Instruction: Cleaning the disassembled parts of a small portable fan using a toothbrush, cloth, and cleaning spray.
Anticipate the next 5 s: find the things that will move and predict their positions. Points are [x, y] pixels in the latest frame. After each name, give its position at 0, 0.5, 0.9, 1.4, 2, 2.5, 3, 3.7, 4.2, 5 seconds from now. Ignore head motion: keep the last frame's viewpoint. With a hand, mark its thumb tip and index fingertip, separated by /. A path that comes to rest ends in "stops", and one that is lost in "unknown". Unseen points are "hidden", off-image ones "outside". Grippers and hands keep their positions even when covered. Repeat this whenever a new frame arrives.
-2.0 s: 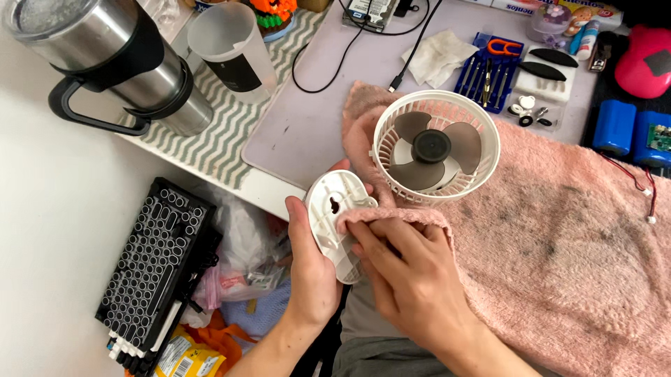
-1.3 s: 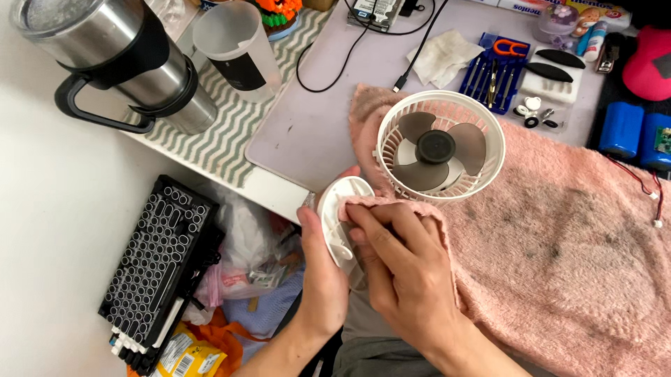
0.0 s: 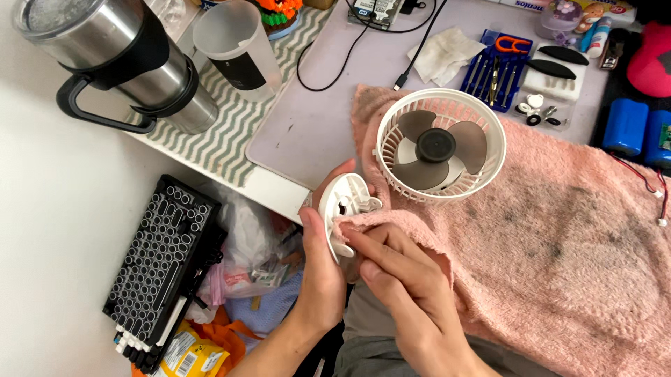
white oval fan base plate: [342, 222] [345, 221] [350, 227] [349, 219] [344, 214] [348, 243] [344, 238] [345, 234] [348, 235] [340, 240]
pink towel: [561, 246] [568, 251] [577, 253] stops
left hand: [302, 206]/[354, 165] [308, 215]/[355, 176] [295, 195]/[363, 162] [307, 207]/[367, 175] [323, 202]/[371, 179] [316, 201]/[379, 183] [313, 206]/[373, 180] [290, 199]/[355, 175] [318, 230]/[364, 190] [284, 207]/[348, 180]
right hand: [368, 264]/[341, 229] [356, 266]/[352, 248] [377, 249]/[363, 241] [377, 262]/[345, 226] [356, 250]/[346, 199] [371, 243]/[355, 201] [362, 240]/[356, 196] [389, 239]/[387, 219] [372, 226]/[367, 199] [399, 225]/[389, 208]

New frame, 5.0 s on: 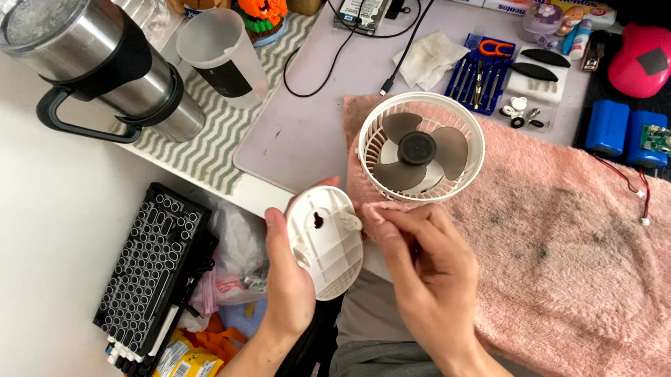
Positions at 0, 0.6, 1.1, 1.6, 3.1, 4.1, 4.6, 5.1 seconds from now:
white oval fan base plate: [326, 242] [331, 250] [345, 255] [340, 274] [321, 241] [344, 227] [334, 253] [332, 255]
pink towel: [554, 247] [551, 246] [552, 247] [550, 249] [541, 249] [576, 258] [548, 250] [548, 254]
left hand: [269, 210]/[333, 182] [295, 208]/[360, 189] [317, 205]/[392, 205] [327, 211]/[354, 213] [305, 198]/[368, 213] [327, 214]/[368, 201] [294, 197]/[367, 202] [298, 201]/[369, 214]
right hand: [381, 226]/[371, 209] [362, 233]/[353, 230] [360, 247]/[342, 232] [362, 254]/[339, 235] [352, 257]/[346, 243] [340, 272]/[326, 263] [393, 246]/[394, 239] [380, 252]/[372, 234]

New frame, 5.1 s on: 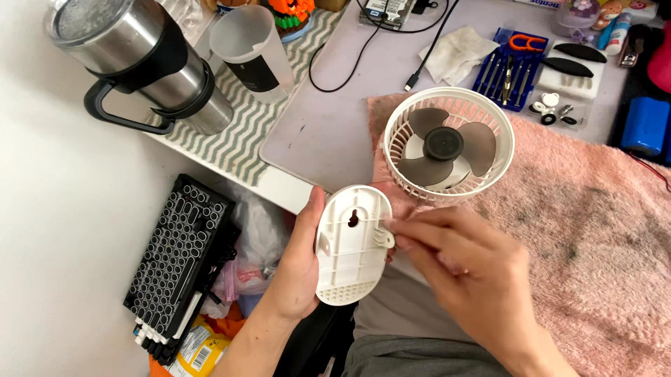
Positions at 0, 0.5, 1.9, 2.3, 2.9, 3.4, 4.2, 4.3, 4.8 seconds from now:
white oval fan base plate: [352, 245] [361, 248] [388, 252] [343, 243] [349, 247] [348, 240] [350, 246] [351, 242] [339, 223]
pink towel: [577, 249] [574, 245] [584, 243] [578, 241] [570, 238] [568, 235] [568, 234] [567, 233] [560, 231]
left hand: [320, 191]/[390, 207] [349, 209]/[402, 205] [366, 253]/[414, 215] [293, 202]/[366, 185] [301, 196]/[371, 187] [292, 201]/[359, 179] [300, 222]/[360, 190] [295, 210]/[359, 183] [291, 205]/[331, 165]
right hand: [401, 243]/[394, 224] [396, 238]/[403, 225] [398, 251]/[435, 248] [410, 240]/[412, 241] [420, 236]/[406, 223] [401, 256]/[401, 244] [382, 252]/[369, 242] [391, 250]/[376, 246] [388, 267]/[387, 250]

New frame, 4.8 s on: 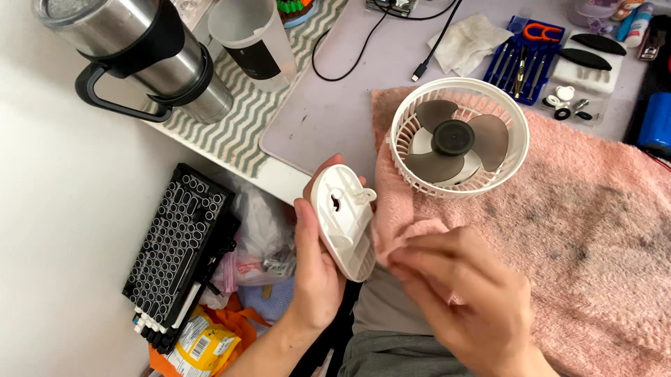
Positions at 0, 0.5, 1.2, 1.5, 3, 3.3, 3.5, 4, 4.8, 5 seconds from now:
white oval fan base plate: [344, 222] [338, 217] [349, 211] [353, 210] [300, 204] [249, 190] [222, 199] [315, 230] [445, 300] [598, 302]
pink towel: [587, 241] [583, 243] [584, 242] [586, 241] [602, 249] [594, 265] [594, 265] [521, 251] [596, 273] [596, 273]
left hand: [294, 203]/[337, 162] [301, 219]/[319, 164] [292, 208]/[350, 159] [295, 204]/[353, 155] [223, 215]/[276, 144] [174, 168]/[247, 132] [143, 179]/[210, 136] [250, 182]/[329, 167] [456, 236]/[489, 258] [586, 229]/[648, 260]
right hand: [396, 271]/[395, 254] [369, 265]/[356, 254] [369, 251]/[355, 234] [376, 255]/[351, 249] [390, 237]/[378, 228] [323, 273]/[308, 269] [314, 236]/[300, 250] [387, 101]/[374, 100] outside outside

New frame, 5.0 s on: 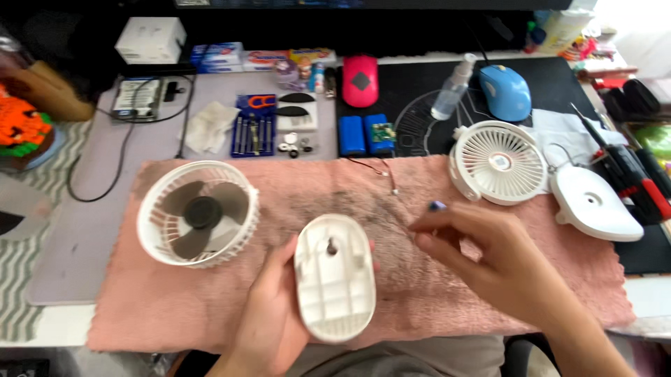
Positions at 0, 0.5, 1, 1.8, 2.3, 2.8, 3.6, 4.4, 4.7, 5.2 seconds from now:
white oval fan base plate: [334, 278] [388, 243] [388, 250] [367, 226] [333, 226] [336, 231] [347, 241] [373, 243] [377, 255] [358, 269]
clear spray bottle: [453, 90] [453, 90] [453, 90] [453, 90] [482, 199] [423, 205] [453, 83] [444, 97] stops
purple toothbrush: [440, 207] [440, 207] [440, 207] [440, 207] [440, 207] [440, 207] [440, 207] [473, 259] [440, 226] [432, 226]
left hand: [296, 233]/[356, 228] [347, 216]/[391, 216] [403, 255]/[374, 187] [333, 192]/[369, 178] [289, 199]/[321, 178] [293, 194]/[354, 192] [319, 201]/[367, 198] [350, 209]/[388, 202] [350, 219]/[389, 210] [331, 231]/[376, 224]
right hand: [419, 241]/[407, 234] [447, 243]/[433, 221] [430, 276]/[394, 235] [470, 95]/[531, 33] [483, 156]/[457, 139] [391, 219]/[380, 182] [440, 78]/[464, 49] [479, 277]/[476, 266] [439, 233]/[450, 240] [429, 234]/[433, 235]

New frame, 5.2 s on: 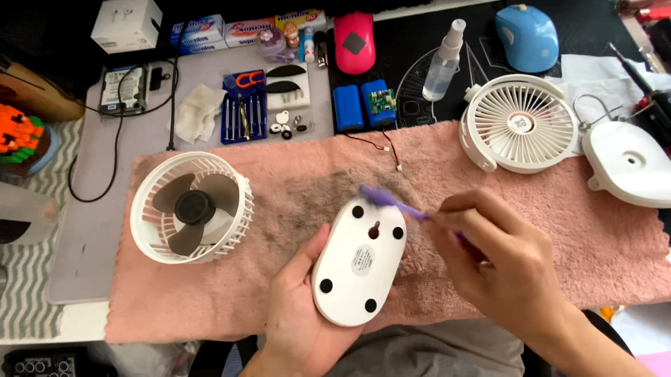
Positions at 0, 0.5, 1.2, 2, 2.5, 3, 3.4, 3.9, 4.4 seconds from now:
white oval fan base plate: [360, 261] [322, 235] [326, 239] [323, 226] [292, 221] stops
purple toothbrush: [430, 219] [450, 264] [420, 276] [468, 239] [489, 226] [464, 233] [454, 251] [495, 237] [469, 246]
left hand: [325, 225]/[375, 214] [281, 225]/[337, 195] [290, 233]/[323, 188] [293, 214]/[284, 183] [401, 262]/[393, 224] [441, 280]/[412, 195] [442, 282]/[413, 195] stops
right hand: [429, 225]/[435, 224] [456, 273]/[444, 267] [427, 285]/[419, 278] [472, 248]/[469, 245] [495, 235]/[490, 226] [459, 241]/[464, 248] [445, 262]/[449, 258] [493, 245]/[496, 237] [475, 267]/[474, 250]

